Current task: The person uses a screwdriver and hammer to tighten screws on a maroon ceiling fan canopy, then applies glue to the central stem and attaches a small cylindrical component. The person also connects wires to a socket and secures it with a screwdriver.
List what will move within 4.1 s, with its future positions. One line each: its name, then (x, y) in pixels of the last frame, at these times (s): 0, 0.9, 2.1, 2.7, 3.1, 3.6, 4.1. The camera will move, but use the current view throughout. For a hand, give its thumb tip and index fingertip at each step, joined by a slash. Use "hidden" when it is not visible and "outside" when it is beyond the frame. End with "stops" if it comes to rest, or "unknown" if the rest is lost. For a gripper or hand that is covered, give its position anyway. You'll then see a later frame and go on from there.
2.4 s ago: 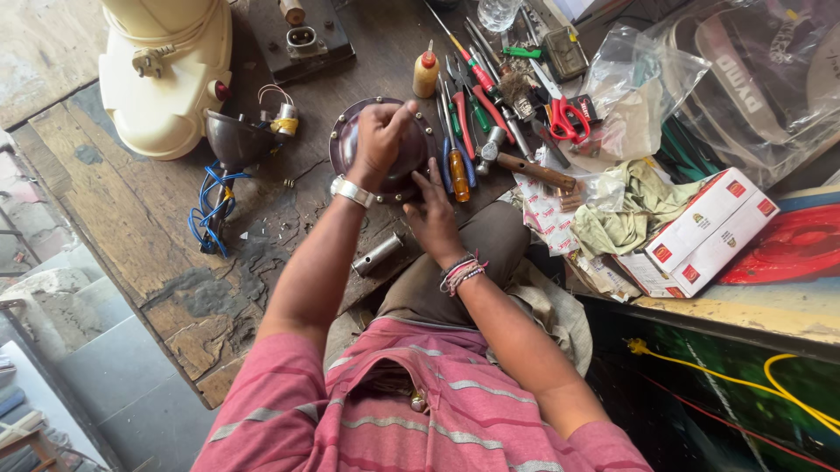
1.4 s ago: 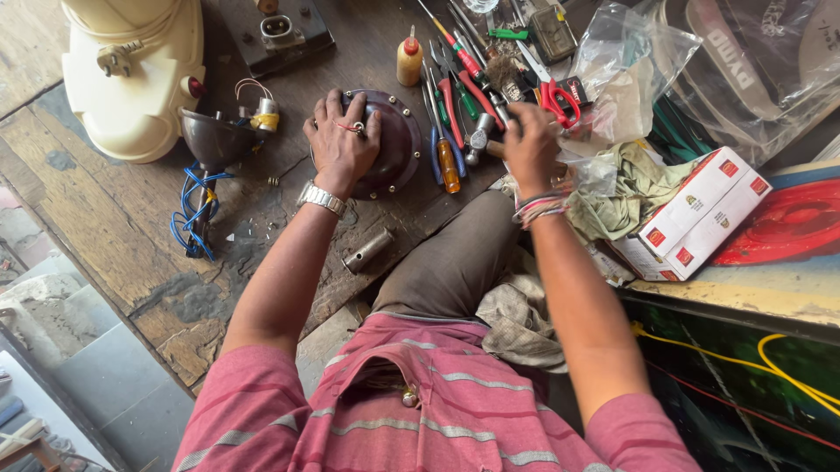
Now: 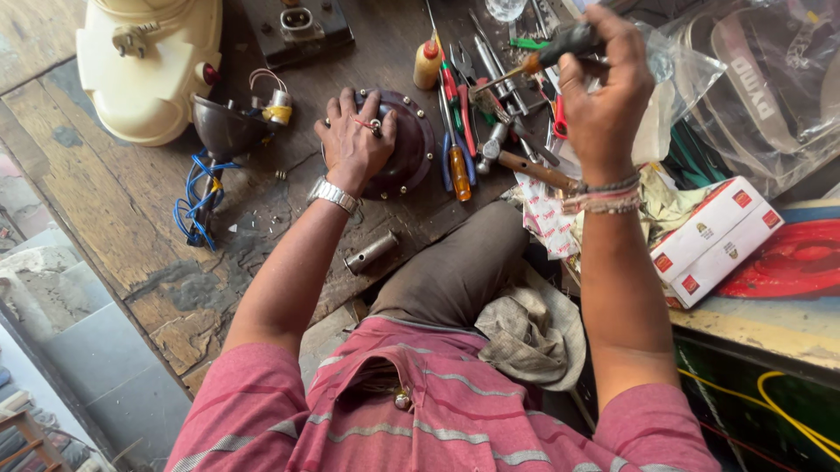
black-handled screwdriver: (535, 62) (437, 218) (474, 216) (482, 136) (475, 129) stops
left hand: (391, 119)/(374, 95) (395, 197)/(408, 192) (432, 223)/(442, 212) (410, 126)/(386, 83) (410, 124)/(394, 97) stops
right hand: (566, 58)/(584, 20) (467, 229)/(470, 221) (496, 210)/(513, 181) (475, 135)/(524, 96) (466, 117)/(507, 78) (464, 120)/(507, 78) (459, 122)/(506, 76)

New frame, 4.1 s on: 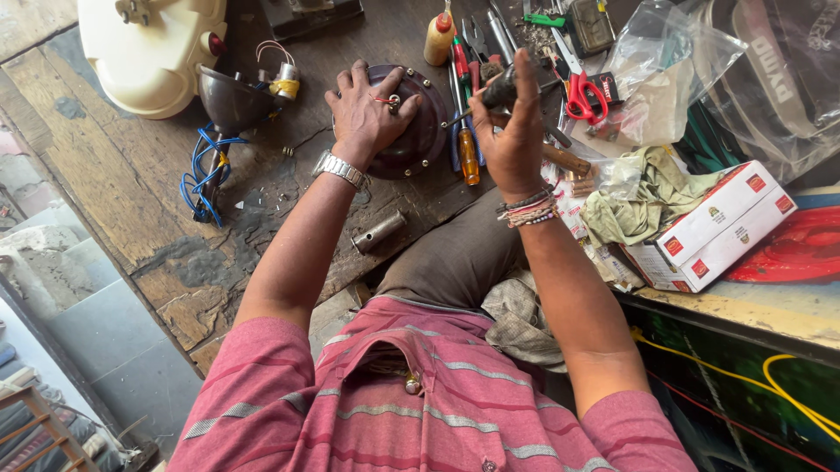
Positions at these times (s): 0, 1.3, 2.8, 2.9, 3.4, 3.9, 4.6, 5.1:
black-handled screwdriver: (483, 101) (477, 77) (480, 93) (479, 90) (466, 80) (484, 99) (474, 101) (465, 97)
left hand: (416, 103)/(400, 72) (415, 104)/(399, 70) (414, 101)/(402, 70) (413, 100)/(400, 68) (415, 102)/(374, 64) (408, 99)/(396, 69) stops
right hand: (468, 101)/(521, 51) (481, 51)/(460, 53) (515, 32)/(494, 41) (518, 29)/(495, 35) (449, 78)/(498, 13) (472, 86)/(523, 37) (466, 97)/(492, 48) (455, 98)/(467, 54)

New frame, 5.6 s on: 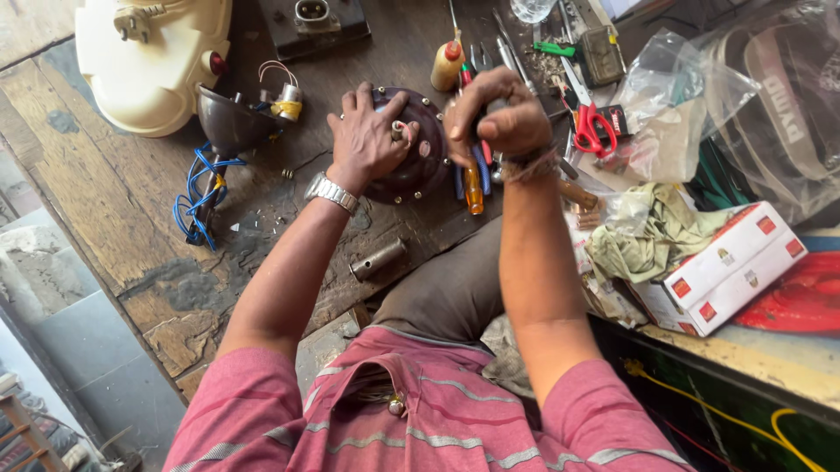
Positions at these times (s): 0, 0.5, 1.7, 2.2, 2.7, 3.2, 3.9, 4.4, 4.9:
black-handled screwdriver: (475, 134) (480, 134) (500, 157) (484, 152) (475, 160) (470, 156) (484, 139) (476, 141) (464, 146)
left hand: (414, 128)/(402, 92) (412, 125)/(405, 96) (411, 130)/(389, 80) (409, 123)/(398, 91) (410, 124)/(399, 91) (410, 123)/(398, 90) stops
right hand: (479, 111)/(461, 122) (496, 94)/(476, 109) (488, 124)/(550, 79) (473, 129)/(508, 81) (467, 140)/(491, 96) (483, 123)/(481, 102) (540, 84)/(511, 99) (516, 78)/(501, 97) (502, 121)/(476, 131)

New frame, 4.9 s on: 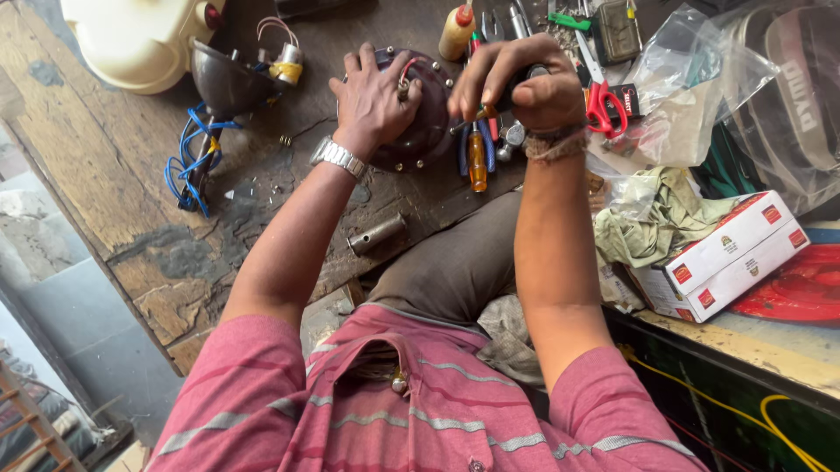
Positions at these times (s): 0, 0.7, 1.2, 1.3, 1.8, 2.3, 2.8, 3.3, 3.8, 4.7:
maroon ceiling fan motor housing: (403, 110) (402, 112) (401, 118) (401, 121) (398, 128) (403, 123) (436, 173) (443, 182) (434, 182) (397, 122)
black-handled screwdriver: (490, 110) (481, 111) (491, 115) (494, 126) (572, 157) (570, 122) stops
wooden-handled ball-peen hammer: (560, 184) (560, 184) (560, 184) (560, 184) (560, 184) (560, 184) (560, 184) (560, 184) (560, 184) (553, 159)
left hand: (416, 90)/(406, 56) (417, 94)/(406, 56) (416, 102)/(409, 63) (418, 101)/(411, 65) (417, 113)/(411, 76) (432, 88)/(434, 81) (422, 34)/(413, 95) outside/(366, 84) (306, 0)/(369, 86) (212, 70)/(282, 86)
right hand: (524, 92)/(494, 103) (515, 81)/(490, 94) (555, 60)/(522, 75) (552, 65)/(522, 79) (601, 149)/(605, 146) (545, 158)/(551, 144) (471, 177)/(436, 157) (416, 217)/(502, 156) (425, 213)/(431, 183) (536, 170)/(540, 160)

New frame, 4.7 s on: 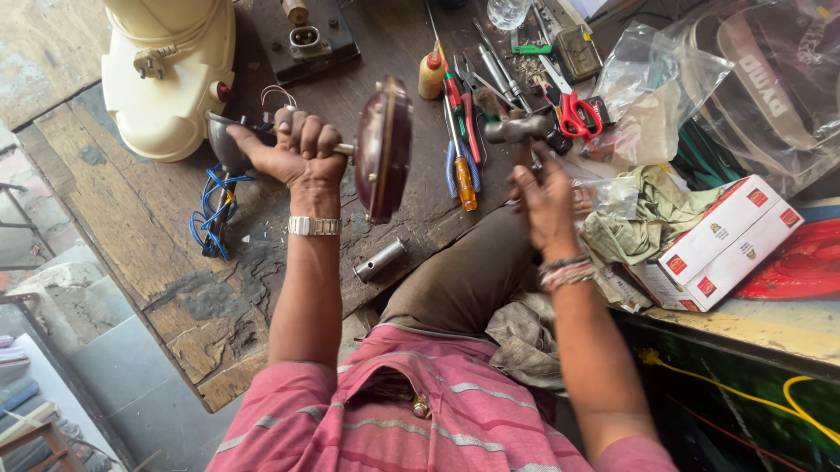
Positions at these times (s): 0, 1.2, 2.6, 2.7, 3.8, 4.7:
maroon ceiling fan motor housing: (382, 149) (382, 133) (392, 155) (392, 161) (444, 192) (380, 163)
wooden-handled ball-peen hammer: (522, 157) (493, 180) (518, 185) (520, 179) (533, 173) (533, 173)
left hand: (222, 129)/(280, 132) (222, 115)/(274, 118) (211, 113)/(283, 134) (219, 108)/(294, 131) (295, 40)/(363, 108) (369, 82)/(382, 126)
right hand: (513, 171)/(517, 163) (501, 184)/(477, 185) (513, 200)/(519, 166) (525, 199)/(529, 167) (455, 209)/(429, 204) (488, 196)/(454, 201)

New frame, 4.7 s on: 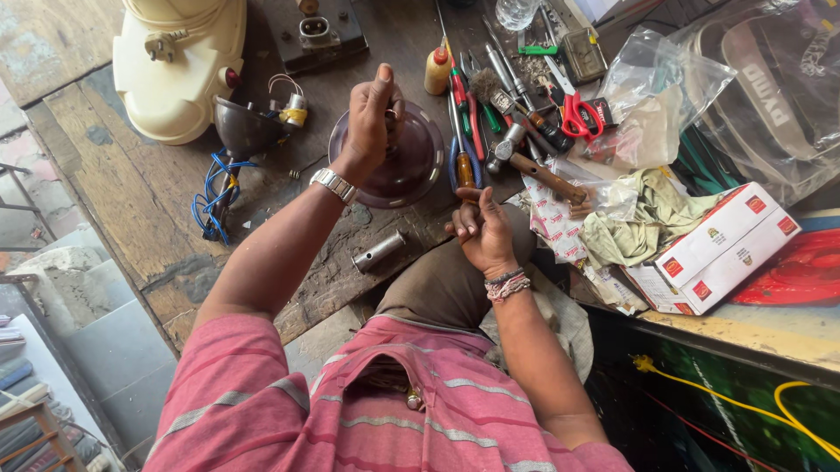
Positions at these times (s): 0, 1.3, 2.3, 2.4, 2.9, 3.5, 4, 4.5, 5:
maroon ceiling fan motor housing: (387, 153) (394, 147) stops
wooden-handled ball-peen hammer: (535, 169) (535, 169) (449, 146) (450, 131) (440, 132) (439, 140) (429, 145) (459, 122) (493, 103)
left hand: (381, 72)/(391, 117) (373, 205)/(358, 206) (408, 184)/(379, 108) (407, 184)/(379, 107) (406, 182)/(360, 120) (412, 179)/(362, 121) (416, 177)/(376, 107) (415, 177)/(386, 101) (414, 173)/(378, 104)
right hand: (493, 192)/(459, 196) (463, 199)/(453, 195) (447, 168)/(461, 147) (447, 158)/(459, 133) (442, 155)/(456, 132) (437, 160)/(453, 135) (427, 168)/(441, 139) (449, 151)/(469, 121) (468, 135)/(495, 103)

